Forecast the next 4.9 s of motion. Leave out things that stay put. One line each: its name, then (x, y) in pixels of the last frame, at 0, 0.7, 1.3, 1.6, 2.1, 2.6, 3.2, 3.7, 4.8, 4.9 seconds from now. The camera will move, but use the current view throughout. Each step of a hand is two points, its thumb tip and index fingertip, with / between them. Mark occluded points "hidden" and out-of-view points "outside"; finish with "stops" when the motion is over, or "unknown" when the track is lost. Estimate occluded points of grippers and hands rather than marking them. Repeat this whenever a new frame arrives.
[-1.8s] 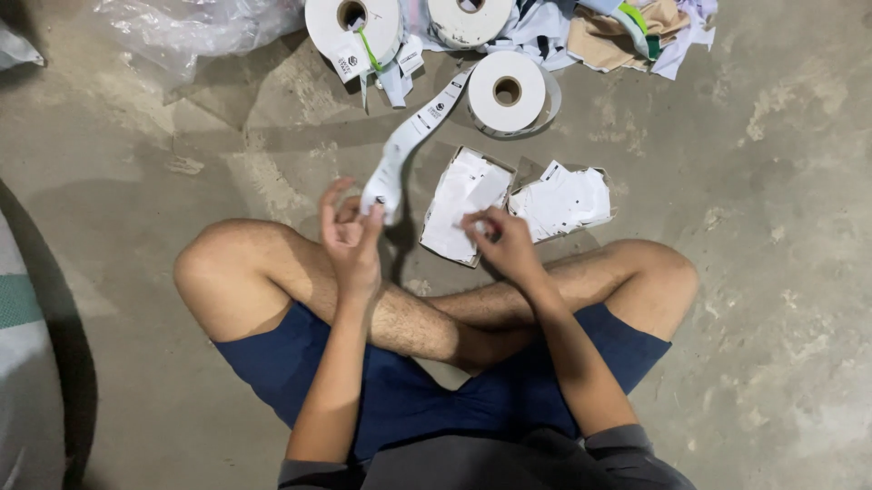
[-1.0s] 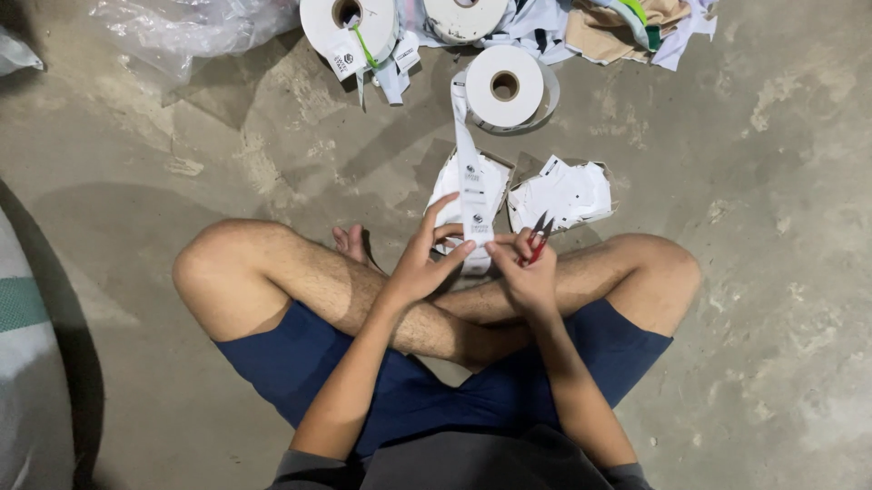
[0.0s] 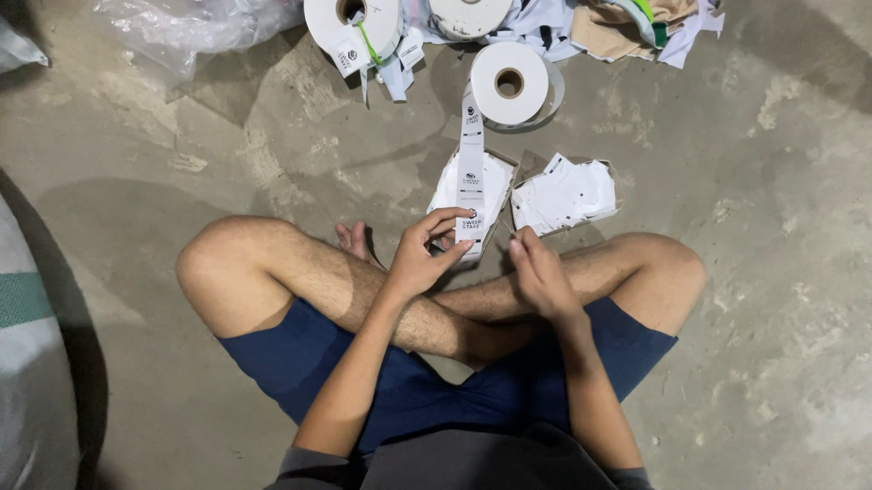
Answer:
red thread snips: (518, 237) (507, 259) (509, 259) (509, 259) (508, 258) (508, 259) (507, 259) (506, 261) (527, 236) (536, 235)
left hand: (472, 244)/(472, 209) (473, 257)/(481, 224) (478, 260)/(487, 228) (478, 261)/(487, 228) (478, 261)/(487, 228) (478, 263)/(488, 228) (479, 265)/(489, 230) (477, 269)/(488, 238) (475, 259)/(476, 218) (480, 263)/(480, 216)
right hand: (513, 241)/(511, 248) (512, 261)/(499, 255) (506, 259)/(494, 252) (506, 259)/(492, 252) (508, 260)/(494, 254) (508, 261)/(494, 254) (505, 262)/(493, 255) (499, 262)/(486, 258) (490, 260)/(519, 257) (494, 251)/(526, 257)

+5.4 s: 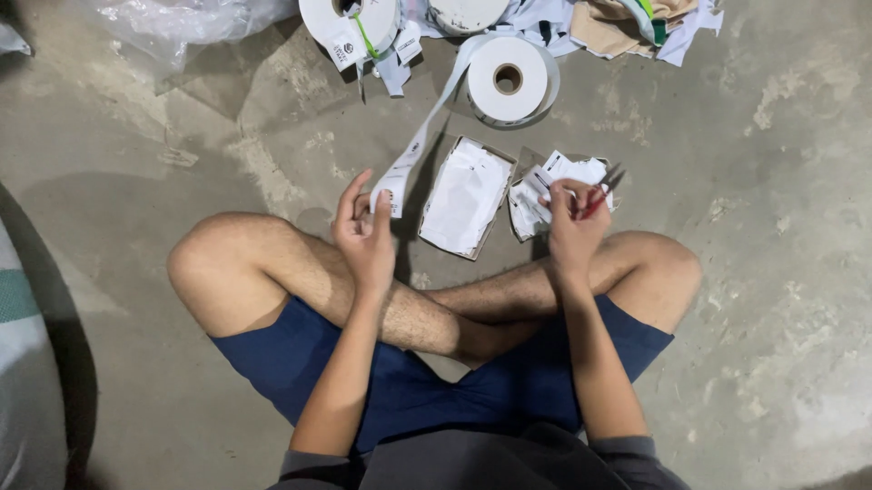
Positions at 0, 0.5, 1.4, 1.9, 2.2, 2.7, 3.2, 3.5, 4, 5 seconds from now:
red thread snips: (599, 193) (646, 192) (533, 223) (513, 251) (535, 236) (518, 243) (514, 254) (511, 255) (509, 256) (506, 261)
printed white label strip: (416, 147) (471, 167) (479, 177) (467, 195) (454, 185) (457, 183) (465, 186) (472, 187) (475, 189) (484, 189)
cut white label: (542, 182) (609, 175) hidden hidden hidden hidden hidden hidden hidden hidden
left hand: (387, 195)/(369, 172) (453, 229)/(435, 206) (458, 221)/(464, 209) (460, 241)/(448, 199) (468, 239)/(472, 214) (457, 234)/(453, 205) (468, 250)/(476, 222) (473, 255)/(484, 229) (474, 258)/(487, 231) (478, 265)/(493, 233)
right hand: (555, 184)/(573, 208) (626, 176)/(626, 184) (488, 228)/(521, 245) (473, 279)/(511, 273) (487, 254)/(526, 259) (492, 242)/(499, 261) (515, 257)/(504, 249) (507, 259)/(497, 250) (506, 259)/(496, 250) (501, 263)/(490, 255)

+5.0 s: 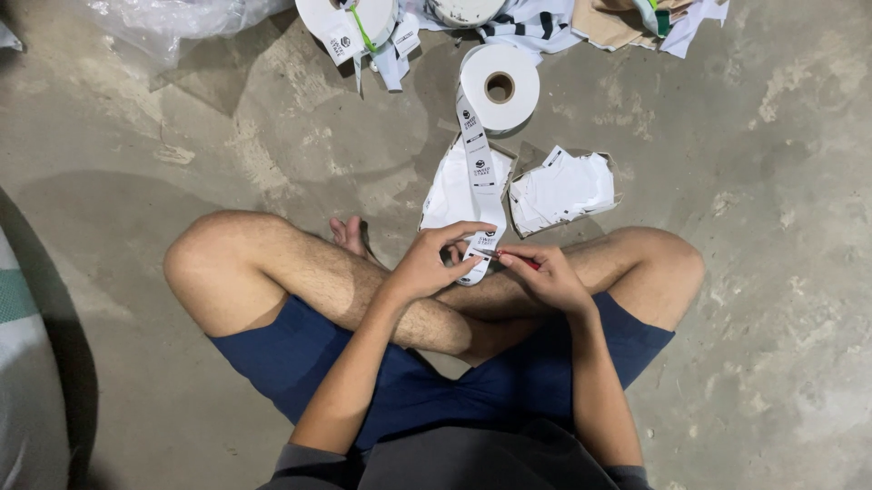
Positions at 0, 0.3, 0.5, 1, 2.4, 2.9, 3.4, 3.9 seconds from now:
red thread snips: (505, 256) (506, 256) (506, 257) (505, 250) (546, 212) (510, 239) (545, 206) (473, 106)
white label roll: (500, 88) (500, 88) (500, 88) (500, 88) (500, 88) (498, 101) (492, 110) (502, 100)
printed white label strip: (482, 184) (484, 184) (485, 185) (485, 171) (484, 176) (457, 195) (468, 175) (441, 155)
left hand: (477, 260)/(492, 228) (477, 262)/(490, 227) (477, 262)/(490, 227) (472, 258)/(482, 214) (484, 250)/(472, 205) (461, 223)/(458, 197) (453, 223)/(454, 206) (426, 206)/(421, 188)
right hand: (500, 258)/(489, 250) (497, 259)/(487, 249) (497, 259)/(486, 252) (500, 255)/(490, 252) (499, 218)/(535, 235) (466, 262)/(509, 262) (495, 211)/(529, 228) (468, 137)/(483, 121)

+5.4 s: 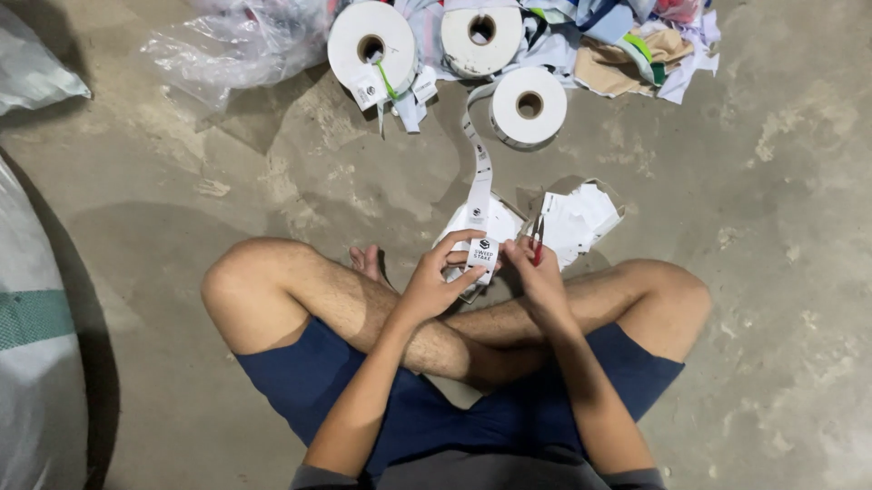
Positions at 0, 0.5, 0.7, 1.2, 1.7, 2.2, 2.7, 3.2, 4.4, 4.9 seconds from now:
red thread snips: (537, 241) (555, 242) (530, 253) (523, 286) (520, 284) (518, 285) (515, 286) (515, 286) (522, 293) (524, 271)
left hand: (486, 271)/(485, 229) (489, 278)/(496, 258) (479, 274)/(479, 241) (483, 281)/(492, 247) (486, 275)/(494, 252) (494, 285)/(502, 259) (494, 290)/(503, 262) (493, 291)/(504, 264) (501, 298)/(514, 270) (492, 288)/(495, 249)
right hand: (505, 237)/(524, 258) (510, 240)/(538, 256) (542, 246)/(523, 266) (517, 288)/(506, 283) (511, 284)/(502, 278) (512, 288)/(503, 279) (511, 290)/(502, 280) (511, 289)/(500, 283) (507, 294)/(498, 291) (497, 280)/(497, 280)

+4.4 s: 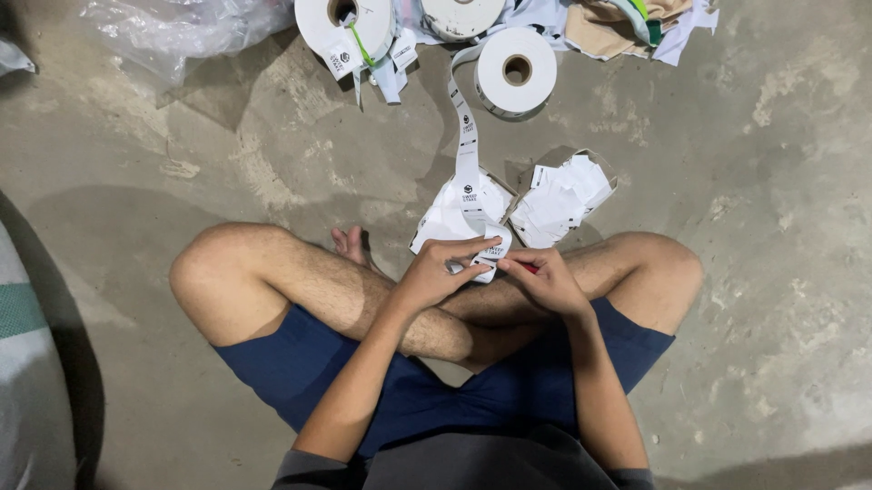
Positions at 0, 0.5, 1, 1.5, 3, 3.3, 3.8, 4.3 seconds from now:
red thread snips: (514, 264) (516, 242) (591, 197) (503, 219) (544, 245) (542, 244) (523, 250) (519, 262)
printed white label strip: (467, 170) (467, 163) (461, 173) (410, 161) (480, 179) stops
cut white label: hidden (480, 259) (544, 206) (509, 190) hidden hidden hidden hidden
left hand: (492, 269)/(505, 241) (483, 260)/(485, 219) (391, 198)/(383, 187) (350, 196)/(340, 187) (488, 255)/(493, 224) (483, 264)/(485, 227) (476, 244)/(481, 224) (488, 259)/(490, 226)
right hand: (499, 266)/(489, 262) (489, 252)/(489, 251) (570, 199)/(576, 223) (470, 211)/(470, 218) (498, 251)/(529, 271) (515, 239)/(537, 261) (521, 245)/(512, 261) (517, 263)/(501, 263)

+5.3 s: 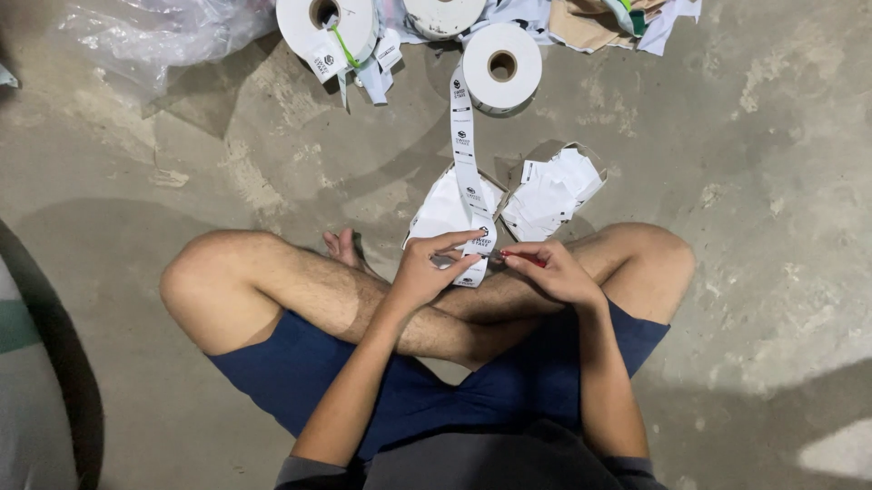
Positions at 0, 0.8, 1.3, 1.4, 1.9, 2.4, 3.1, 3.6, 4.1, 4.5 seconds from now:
left hand: (479, 259)/(485, 229) (481, 262)/(486, 231) (482, 263)/(488, 233) (482, 265)/(487, 235) (484, 268)/(491, 239) (486, 267)/(493, 237) (488, 269)/(496, 242) (486, 267)/(492, 237) (487, 270)/(498, 242) (486, 270)/(491, 235)

